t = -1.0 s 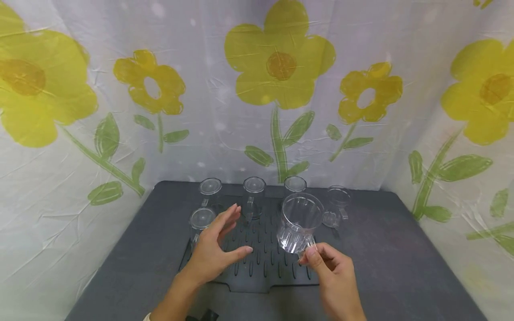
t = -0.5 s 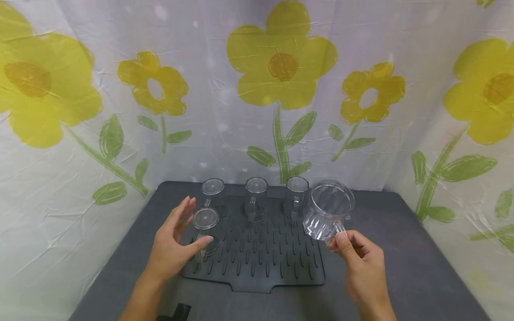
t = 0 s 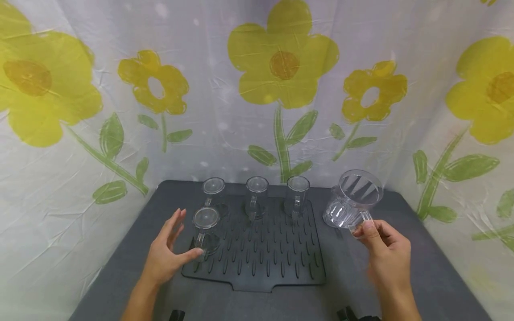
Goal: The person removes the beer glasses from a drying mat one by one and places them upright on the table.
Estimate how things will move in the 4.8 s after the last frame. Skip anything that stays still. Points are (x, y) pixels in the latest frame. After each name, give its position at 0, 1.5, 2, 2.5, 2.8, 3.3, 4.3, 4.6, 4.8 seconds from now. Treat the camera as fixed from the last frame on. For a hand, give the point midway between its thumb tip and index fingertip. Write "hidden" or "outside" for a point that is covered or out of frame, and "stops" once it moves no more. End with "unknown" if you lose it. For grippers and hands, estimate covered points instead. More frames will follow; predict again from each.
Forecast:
clear beer mug with handle: (352, 200) (380, 191) (380, 196) (375, 202) (371, 206) (370, 209) stops
left hand: (187, 228) (193, 256) stops
right hand: (357, 225) (385, 209) (385, 210) (380, 214) (376, 217) (374, 220) (372, 217) (381, 216) (387, 211)

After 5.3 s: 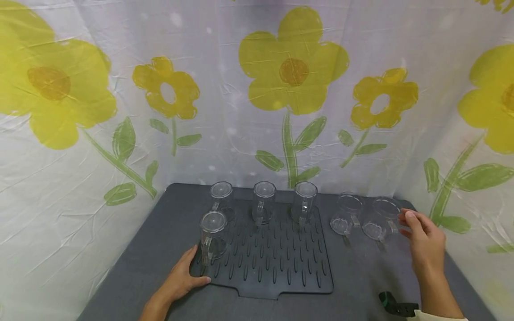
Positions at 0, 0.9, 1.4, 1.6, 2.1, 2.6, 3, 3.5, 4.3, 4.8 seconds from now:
right hand: (399, 210) (381, 218) (351, 224) (336, 227) (293, 230) (261, 235) (239, 240) (222, 246) (208, 250) (204, 249)

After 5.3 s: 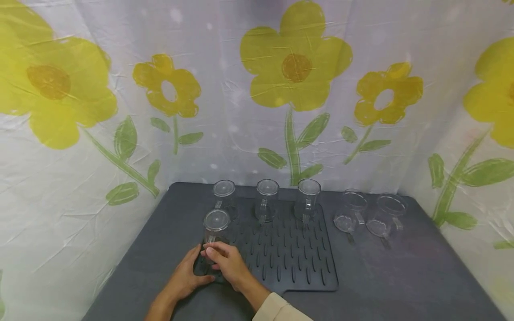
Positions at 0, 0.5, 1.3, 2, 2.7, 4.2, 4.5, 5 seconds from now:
clear beer mug with handle: (217, 234) (214, 234) (232, 233) (257, 236) (296, 228) (303, 227) (302, 228) (295, 234)
left hand: (203, 259) (204, 259) (203, 259) (203, 260) (204, 259) (207, 244) (222, 231) (257, 226)
right hand: (202, 248) (202, 252) (220, 257) (246, 264) (286, 254) (289, 262) (287, 265) (281, 271)

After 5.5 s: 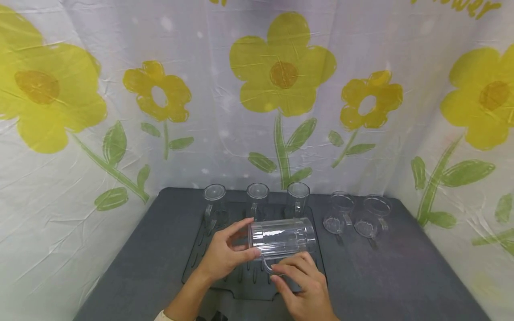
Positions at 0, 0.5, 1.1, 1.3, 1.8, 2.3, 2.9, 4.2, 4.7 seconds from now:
clear beer mug with handle: (281, 238) (280, 231) (280, 230) (280, 230) (274, 232) (273, 234) (279, 233) (331, 216) (356, 211)
left hand: (252, 232) (250, 231) (252, 235) (254, 237) (260, 240) (262, 242) (255, 243) (211, 242) (196, 248)
right hand: (267, 270) (296, 255) (294, 251) (294, 248) (279, 251) (273, 257) (279, 256) (333, 239) (360, 233)

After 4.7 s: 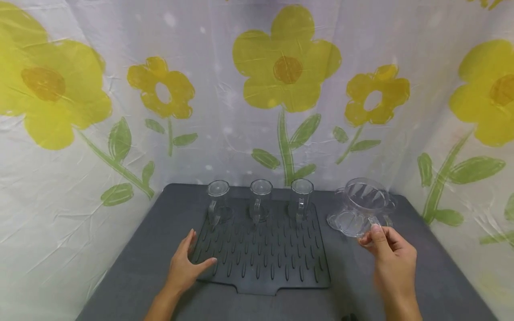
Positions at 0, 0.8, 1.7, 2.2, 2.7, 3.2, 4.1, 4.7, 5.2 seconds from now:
clear beer mug with handle: (360, 208) (390, 197) (422, 188) (421, 199) (416, 209) (410, 214) (405, 218) stops
left hand: (200, 243) (199, 257) unknown
right hand: (364, 230) (395, 225) (445, 212) (440, 220) (427, 224) (421, 229) (419, 230) (433, 232) (440, 220)

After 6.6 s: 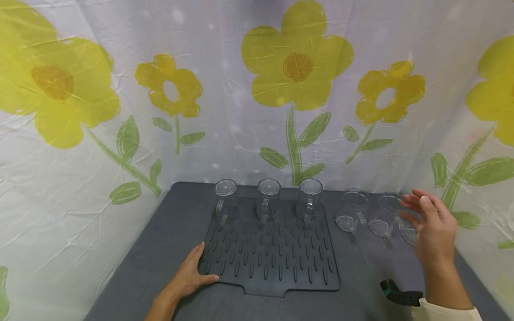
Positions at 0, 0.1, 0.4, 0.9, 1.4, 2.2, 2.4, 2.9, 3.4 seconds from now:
right hand: (410, 194) (402, 193) (381, 193) (348, 194) (328, 199) (310, 205) (306, 206) (301, 207) (300, 209)

